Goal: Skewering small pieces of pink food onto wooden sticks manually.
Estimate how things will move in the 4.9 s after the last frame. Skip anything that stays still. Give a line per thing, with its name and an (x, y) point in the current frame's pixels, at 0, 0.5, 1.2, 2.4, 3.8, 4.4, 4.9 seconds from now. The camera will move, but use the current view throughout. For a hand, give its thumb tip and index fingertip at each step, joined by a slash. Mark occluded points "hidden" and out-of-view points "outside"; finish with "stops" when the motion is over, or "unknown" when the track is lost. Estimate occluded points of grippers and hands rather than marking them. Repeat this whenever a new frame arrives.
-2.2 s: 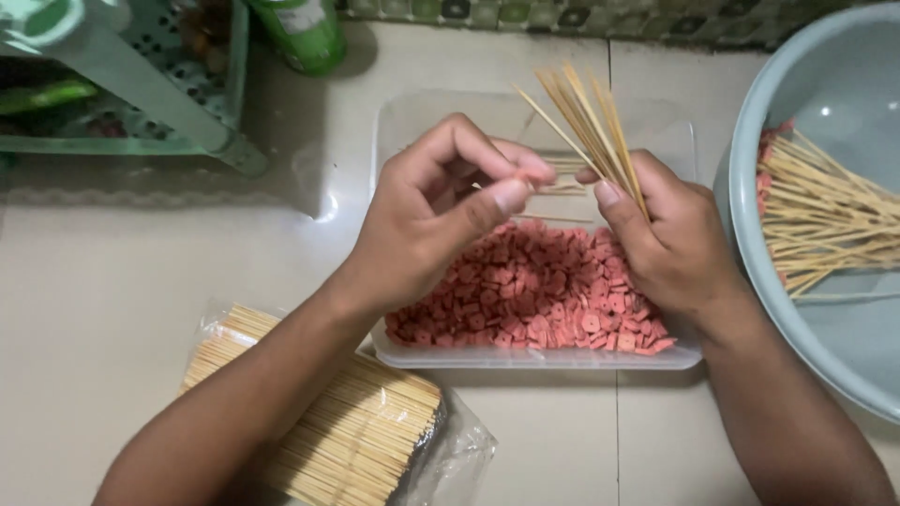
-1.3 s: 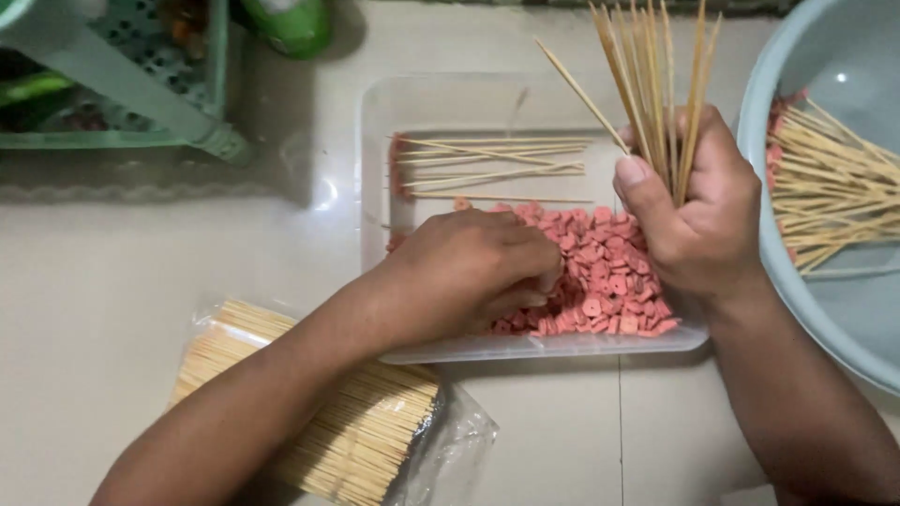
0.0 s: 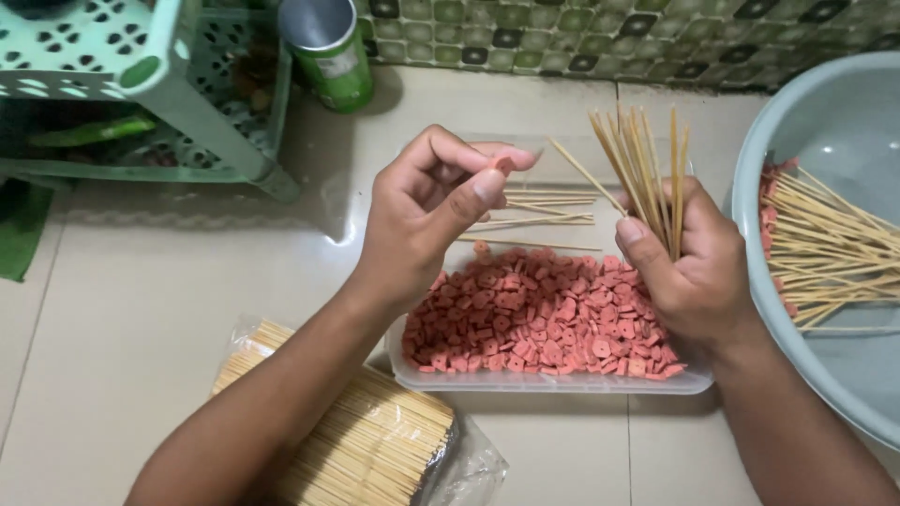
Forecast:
bundle of wooden skewers: (647, 190) (621, 212) (618, 214) (493, 174) (475, 175) (533, 241) (530, 245)
pink food slice: (502, 166) (499, 175) (517, 187) hidden hidden hidden hidden
single wooden skewer: (593, 181) (566, 209) (567, 213) hidden hidden hidden hidden
left hand: (495, 188)/(482, 182) (504, 201)/(505, 159) (508, 212)/(511, 142) (562, 401)/(566, 375) (566, 393)/(567, 371) (525, 318)/(547, 301) (534, 339)/(554, 331)
right hand: (628, 231)/(627, 205) (608, 244)/(607, 228) (604, 245)/(604, 229) (522, 197)/(518, 199) (503, 197)/(510, 202) (574, 268)/(558, 252) (567, 268)/(563, 267)

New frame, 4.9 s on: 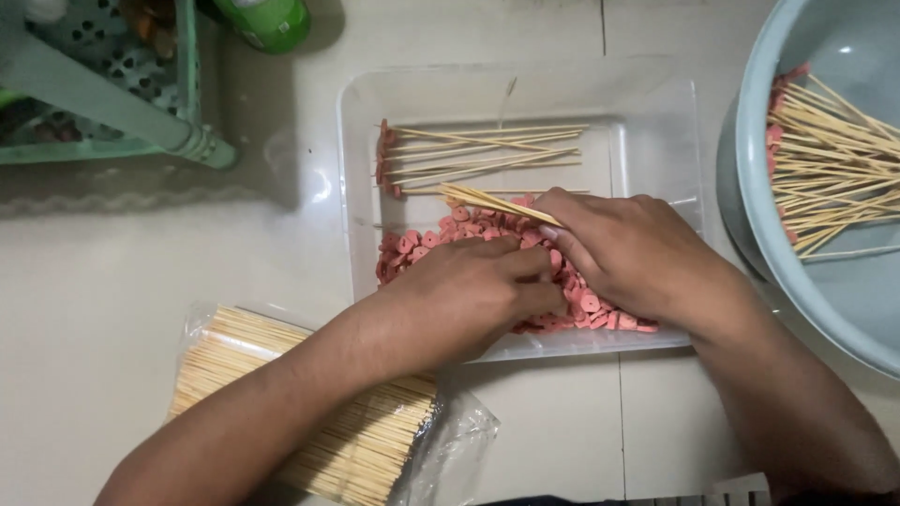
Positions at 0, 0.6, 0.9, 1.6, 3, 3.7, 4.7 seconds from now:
bundle of wooden skewers: (513, 208) (517, 202) (515, 200) (596, 144) (615, 172) (608, 169) (553, 169)
pink food slice: hidden hidden hidden (504, 181) (461, 122) (492, 124) hidden
left hand: (522, 315)/(544, 307) (522, 326)/(534, 306) (519, 321)/(529, 310) (502, 196)/(522, 165) (442, 146)/(478, 96) (447, 154)/(469, 80) (547, 295)/(521, 293)
right hand: (556, 234)/(552, 230) (568, 232)/(546, 209) (566, 235)/(547, 211) (601, 197)/(578, 172) (598, 210)/(610, 195) (593, 211)/(607, 190) (572, 214)/(564, 210)

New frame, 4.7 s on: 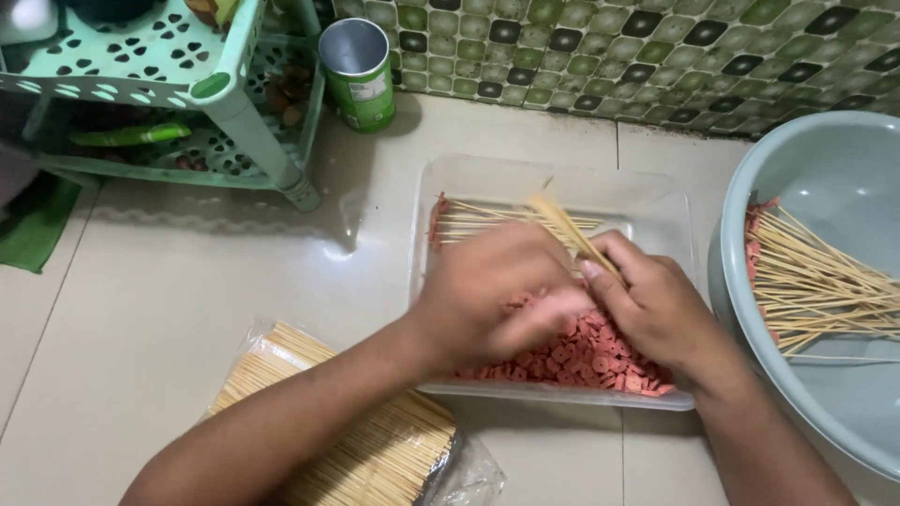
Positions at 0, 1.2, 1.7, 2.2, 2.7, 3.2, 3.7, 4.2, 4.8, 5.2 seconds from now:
bundle of wooden skewers: (577, 236) (508, 182) (496, 195) (491, 186) (505, 179) (573, 191) (540, 260) stops
left hand: (582, 297)/(562, 299) (558, 375)/(561, 368) (558, 369)/(556, 364) (555, 367)/(552, 364) (558, 354)/(559, 343) (536, 337)/(545, 324) (528, 346)/(549, 333) (533, 349)/(541, 334) (539, 367)/(545, 338) (544, 356)/(548, 344)
right hand: (590, 271)/(583, 269) (534, 211)/(536, 213) (520, 217)/(515, 213) (518, 212)/(516, 202) (533, 208)/(525, 205) (602, 231)/(579, 224) (575, 284)/(559, 280) (580, 286)/(571, 283) (579, 279)/(562, 268) (573, 277)/(568, 263)

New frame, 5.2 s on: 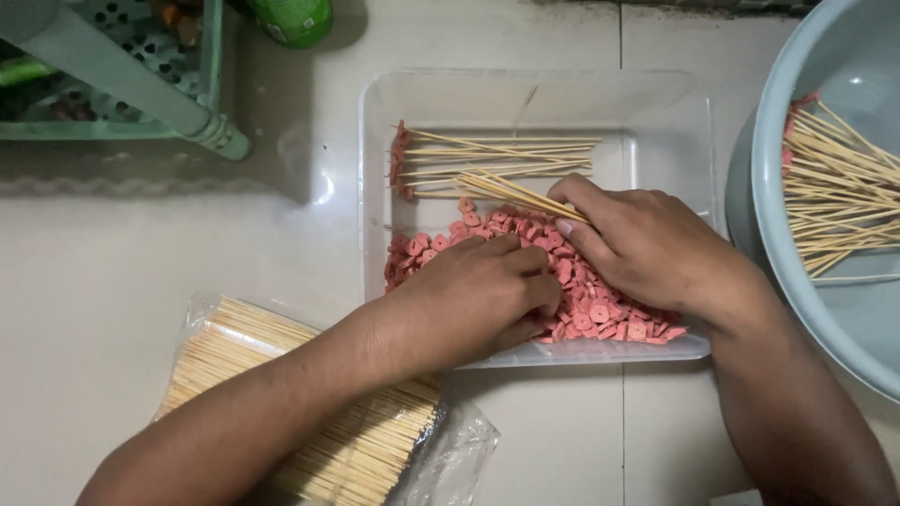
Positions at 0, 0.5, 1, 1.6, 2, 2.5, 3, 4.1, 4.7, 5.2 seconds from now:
bundle of wooden skewers: (530, 198) (538, 176) (571, 155) (603, 157) (596, 156) (592, 155) (588, 155) (565, 150) (514, 134) (470, 110)
pink food slice: hidden (583, 304) (453, 111) (464, 106) (466, 110) (476, 123) (483, 122) (466, 137) (421, 143) hidden
single wooden skewer: hidden hidden hidden (551, 157) (545, 156) (544, 162) (544, 162) (530, 170) hidden hidden
left hand: (535, 323)/(540, 308) (559, 311)/(564, 292) (453, 142)/(436, 116) (461, 145)/(435, 129) (466, 151)/(442, 129) (475, 162)/(457, 143) (446, 146)/(442, 113) (561, 354)/(553, 334) (548, 337)/(544, 317) (555, 343)/(546, 324)
right hand: (569, 225)/(563, 206) (578, 218)/(567, 198) (597, 199)/(574, 168) (599, 206)/(590, 176) (596, 204)/(588, 176) (593, 202)/(583, 175) (591, 203)/(584, 174) (585, 196)/(562, 188) (565, 170)/(549, 168) (514, 139)/(507, 128)

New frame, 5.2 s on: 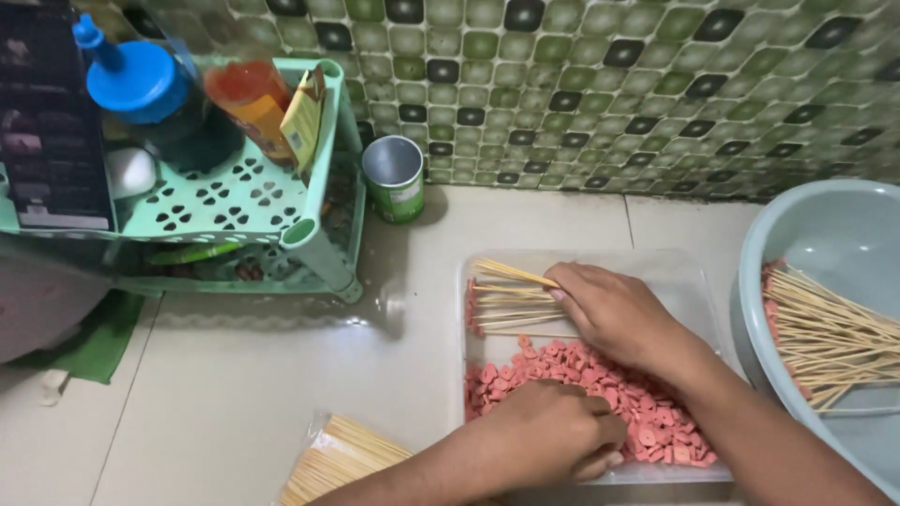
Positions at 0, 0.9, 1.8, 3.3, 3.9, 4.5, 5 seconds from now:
bundle of wooden skewers: (527, 275) (527, 276) (553, 285) (577, 333) (601, 308) (631, 302) (641, 295)
pink food slice: hidden hidden hidden hidden hidden (589, 317) (580, 299)
left hand: (611, 451)/(600, 436) (606, 447)/(599, 434) (575, 412)/(580, 395) (558, 427)/(569, 427) (601, 387)/(595, 374) (595, 334)/(581, 321) (585, 315)/(572, 291)
right hand: (560, 295)/(553, 287) (555, 293)/(545, 274) (591, 317)/(579, 310) (612, 361)/(602, 346) (628, 346)/(612, 326) (644, 331)/(624, 326) (652, 325)/(631, 321)

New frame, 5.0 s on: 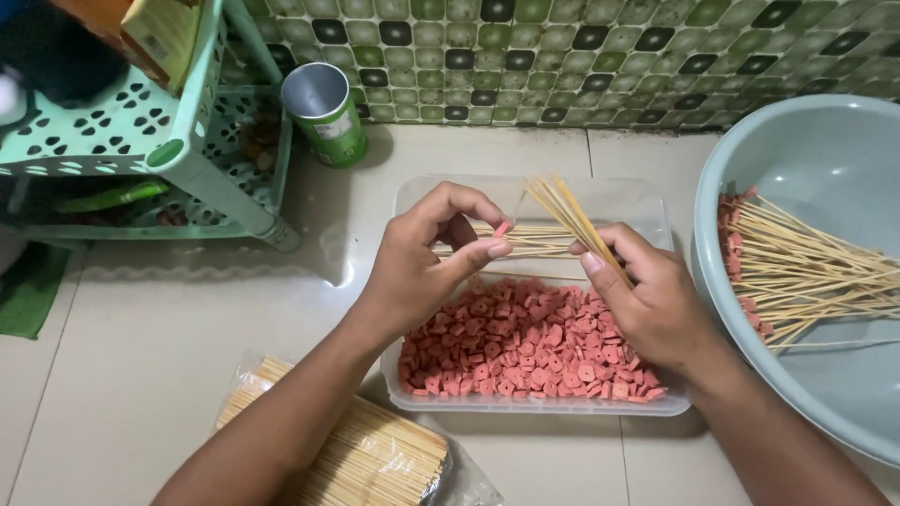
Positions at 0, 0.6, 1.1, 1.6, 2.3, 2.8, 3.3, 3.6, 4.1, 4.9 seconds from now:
bundle of wooden skewers: (581, 226) (571, 252) (569, 249) (569, 251) (571, 251) (571, 250) (566, 247) (567, 244) (537, 229) (466, 213)
pink food slice: (502, 229) (477, 217) (479, 218) (487, 225) (488, 223) (489, 224) (487, 224) (485, 227) (466, 241) hidden
left hand: (506, 247)/(493, 221) (481, 228)/(483, 206) (485, 233)/(481, 204) (496, 240)/(488, 213) (484, 224)/(489, 209) (482, 221)/(483, 215) (481, 221)/(481, 206) (479, 219)/(484, 208) (550, 395)/(543, 381) (539, 384)/(529, 376)
right hand: (591, 258)/(570, 255) (576, 280)/(574, 270) (579, 279)/(575, 269) (577, 281)/(574, 271) (578, 279)/(575, 273) (576, 278)/(576, 272) (575, 278)/(575, 270) (571, 274)/(572, 269) (562, 262)/(553, 261) (494, 225)/(497, 230)

